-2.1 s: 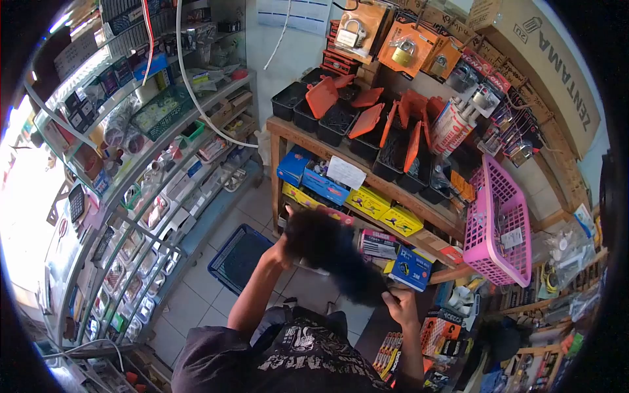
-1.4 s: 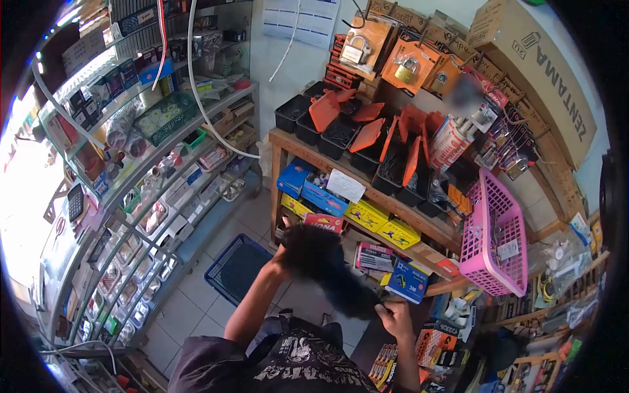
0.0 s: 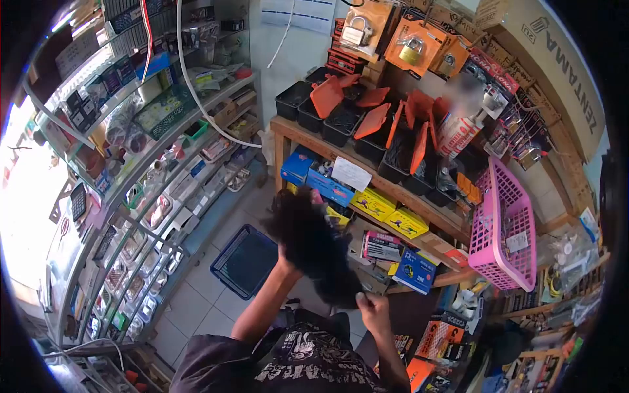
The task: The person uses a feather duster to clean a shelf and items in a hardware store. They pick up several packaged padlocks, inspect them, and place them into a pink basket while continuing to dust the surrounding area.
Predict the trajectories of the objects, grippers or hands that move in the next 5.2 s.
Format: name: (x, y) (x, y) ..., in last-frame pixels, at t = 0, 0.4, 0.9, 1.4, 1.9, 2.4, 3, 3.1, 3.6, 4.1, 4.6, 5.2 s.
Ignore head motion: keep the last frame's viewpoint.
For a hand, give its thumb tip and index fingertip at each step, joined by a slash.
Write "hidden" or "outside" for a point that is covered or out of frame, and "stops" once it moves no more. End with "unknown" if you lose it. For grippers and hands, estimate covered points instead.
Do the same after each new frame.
black-blue feather duster: (314, 251) (339, 236) (337, 247) (335, 246) (311, 259) (338, 250) (531, 240) (528, 235) (512, 230) stops
silver padlock in red-topped HONA pack: (306, 218) (308, 229) (309, 244) (307, 237) (318, 227) (315, 239) (334, 241) (337, 242) (337, 238) (480, 166) (498, 100) (487, 96)
left hand: (280, 211)/(311, 212) (289, 216)/(318, 216) (298, 224)/(315, 224) (277, 219)/(316, 212) (277, 217)/(310, 207) (280, 217)/(314, 209) (324, 226)/(330, 223) (329, 229)/(335, 225) (322, 220)/(335, 215) (481, 206)/(486, 141) (509, 160)/(521, 111) (492, 145)/(501, 101)
right hand: (362, 290)/(371, 305) (367, 285)/(373, 301) (367, 294)/(372, 312) (357, 294)/(363, 310) (353, 295)/(359, 309) (359, 298)/(362, 312) (529, 282)/(529, 287) (532, 267)/(533, 271) (469, 254)/(482, 230) (442, 191)/(454, 168) (481, 134)/(476, 117) (478, 119)/(472, 107)

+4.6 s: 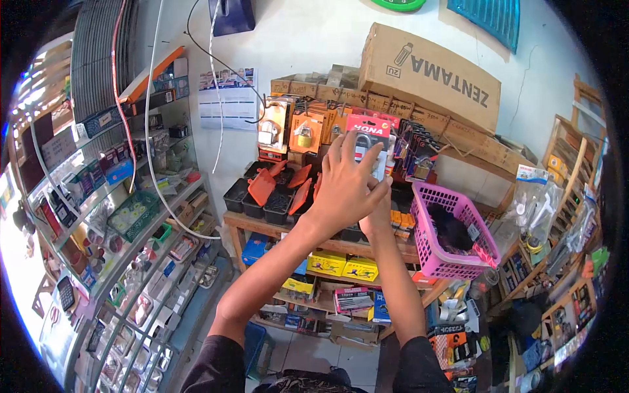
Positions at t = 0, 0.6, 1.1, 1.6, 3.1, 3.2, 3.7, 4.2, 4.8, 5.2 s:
black-blue feather duster: (451, 228) (451, 228) (451, 228) (451, 228) (497, 229) (497, 229) (507, 230) (503, 231) (503, 260) (503, 265)
silver padlock in red-topped HONA pack: (368, 145) (366, 144) (363, 135) (362, 135) hidden hidden (369, 129) stops
smaller silver padlock in red-topped HONA pack: hidden hidden hidden hidden (421, 222) (429, 217) (419, 210) (406, 238) (408, 221) hidden
left hand: (382, 182)/(378, 146) (376, 178)/(373, 144) (366, 171)/(360, 142) (372, 178)/(368, 149) (435, 202)/(435, 201) (444, 201)/(442, 199) (439, 181)/(441, 186) (429, 197)/(431, 206) (423, 206)/(419, 201) (444, 221)/(439, 218)
right hand: (367, 174)/(365, 163) (368, 164)/(363, 157) (366, 147)/(365, 144) (362, 163)/(354, 162) (520, 268)/(522, 261) (520, 270)/(522, 263) (519, 285)/(522, 279) (511, 288)/(513, 285) (508, 314)/(510, 309) (502, 318)/(504, 316)

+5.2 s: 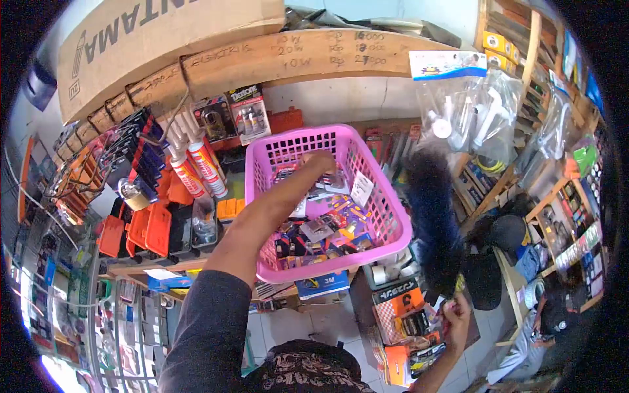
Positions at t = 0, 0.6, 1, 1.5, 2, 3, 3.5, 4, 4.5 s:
black-blue feather duster: (435, 221) (431, 236) (440, 246) (205, 330) (206, 334) (255, 334) (261, 325) (235, 323) (224, 326)
silver padlock in red-topped HONA pack: (332, 179) (327, 174) (249, 236) (183, 330) (181, 332) (235, 311) (222, 318) (214, 289) (202, 296)
left hand: (327, 171)/(321, 166) (338, 161)/(334, 144) (237, 220)/(235, 198) (167, 318)/(181, 311) (154, 322)/(179, 315) (225, 333)/(231, 306) (196, 336)/(217, 304) (231, 308)/(214, 282) (176, 295)/(200, 285)
right hand: (445, 306)/(450, 294) (436, 312)/(439, 305) (414, 336)/(419, 320) (261, 368)/(271, 376) (262, 360)/(278, 370) (316, 348)/(333, 354) (322, 348)/(337, 355) (302, 339)/(317, 346) (286, 339)/(305, 342)

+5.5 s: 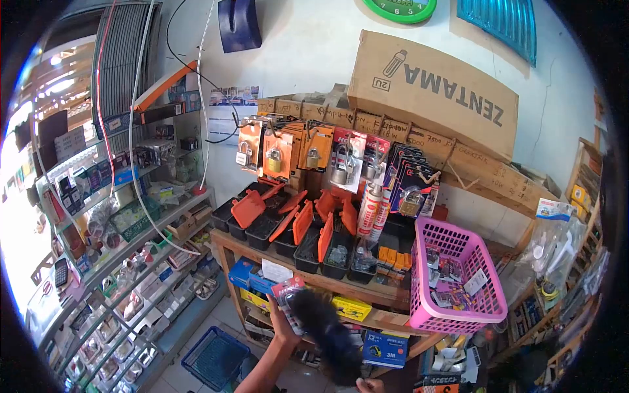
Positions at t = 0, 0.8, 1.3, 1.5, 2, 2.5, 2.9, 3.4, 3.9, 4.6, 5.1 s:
black-blue feather duster: (327, 336) (318, 339) (310, 331) (317, 325) (333, 323) (298, 340) (296, 333) (326, 350) (461, 284) stops
silver padlock in red-topped HONA pack: (293, 304) (292, 289) (282, 285) (284, 292) (289, 341) (271, 333) (263, 319) (270, 315) (297, 336) (307, 277) (340, 182)
left hand: (264, 295)/(303, 286) (268, 284)/(303, 276) (267, 282)/(298, 277) (268, 282)/(293, 277) (276, 320)/(304, 323) (265, 315)/(280, 311) (253, 312)/(268, 305) (252, 311)/(273, 304) (281, 323)/(303, 321) (300, 262)/(296, 257) (339, 174)/(323, 150)
right hand: (364, 376)/(369, 388) (352, 379)/(354, 392) (345, 371)/(352, 386) (347, 368)/(351, 383) (354, 369)/(355, 384) (337, 377)/(338, 391) (320, 376)/(329, 390) (381, 381)/(384, 389) (486, 300)/(493, 298) (312, 309)/(324, 291) (345, 199)/(337, 201)

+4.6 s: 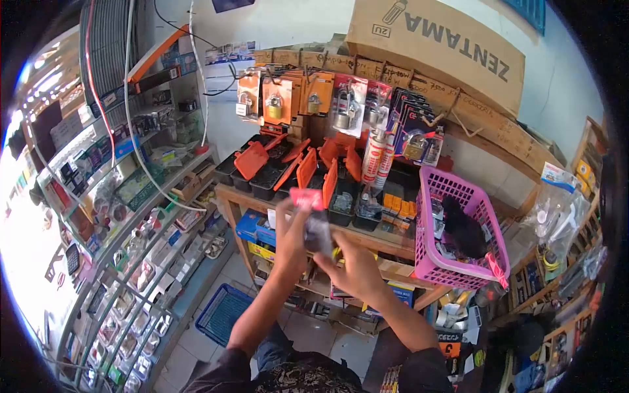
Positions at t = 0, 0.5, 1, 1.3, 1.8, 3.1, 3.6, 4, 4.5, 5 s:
black-blue feather duster: (465, 231) (465, 231) (465, 231) (465, 231) (465, 231) (465, 231) (465, 231) (465, 231) (469, 230) (459, 285)
smaller silver padlock in red-topped HONA pack: hidden hidden hidden hidden hidden (431, 207) (459, 188) (374, 292) (337, 265) (332, 264)
silver padlock in red-topped HONA pack: (313, 222) (342, 124) (344, 118) (350, 106) (349, 104) (346, 108) stops
left hand: (305, 207)/(301, 202) (340, 115)/(323, 93) (344, 130)/(322, 100) (358, 144)/(341, 113) (361, 141)/(354, 122) (355, 256)/(358, 230) (346, 267)/(349, 248) (362, 267)/(389, 275) (320, 242)/(348, 241) (312, 240)/(341, 241)
right hand: (318, 254)/(329, 236) (348, 140)/(339, 143) (350, 132)/(341, 133) (353, 121)/(352, 120) (353, 129)/(358, 121) (430, 210)/(440, 210) (458, 193)/(460, 189) (391, 301)/(397, 285) (491, 255)/(498, 247) (499, 337)/(509, 321)

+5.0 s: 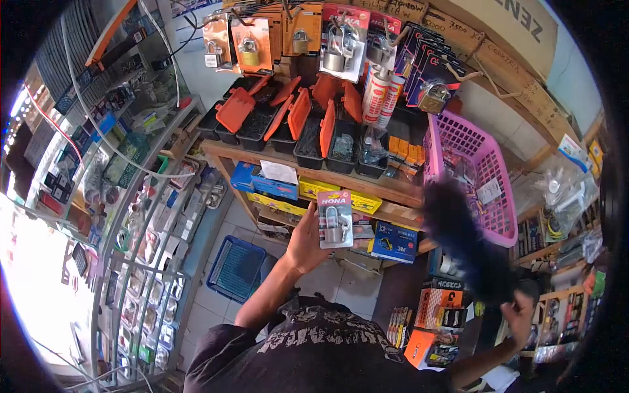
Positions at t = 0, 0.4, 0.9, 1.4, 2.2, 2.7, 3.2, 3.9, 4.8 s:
black-blue feather duster: (467, 244) (351, 230) (332, 222) (293, 231) (275, 232) (251, 248) (276, 236) (281, 243) (277, 230)
smaller silver padlock in red-topped HONA pack: (335, 219) (322, 229) (307, 239) (240, 203) (213, 230) (192, 228) (215, 234) (247, 249) (249, 241)
left hand: (312, 202)/(345, 199) (328, 230)/(344, 218) (281, 215)/(305, 210) (235, 204)/(242, 185) (191, 231)/(207, 208) (214, 227)/(195, 215) (201, 229)/(212, 212) (238, 224)/(259, 205) (226, 226)/(253, 197)
right hand: (500, 308)/(511, 293) (410, 278)/(414, 287) (374, 273)/(378, 285) (345, 274)/(349, 281) (322, 275)/(324, 279) (306, 278)/(314, 283) (318, 280)/(329, 285) (330, 283)/(337, 291) (313, 282)/(318, 291)

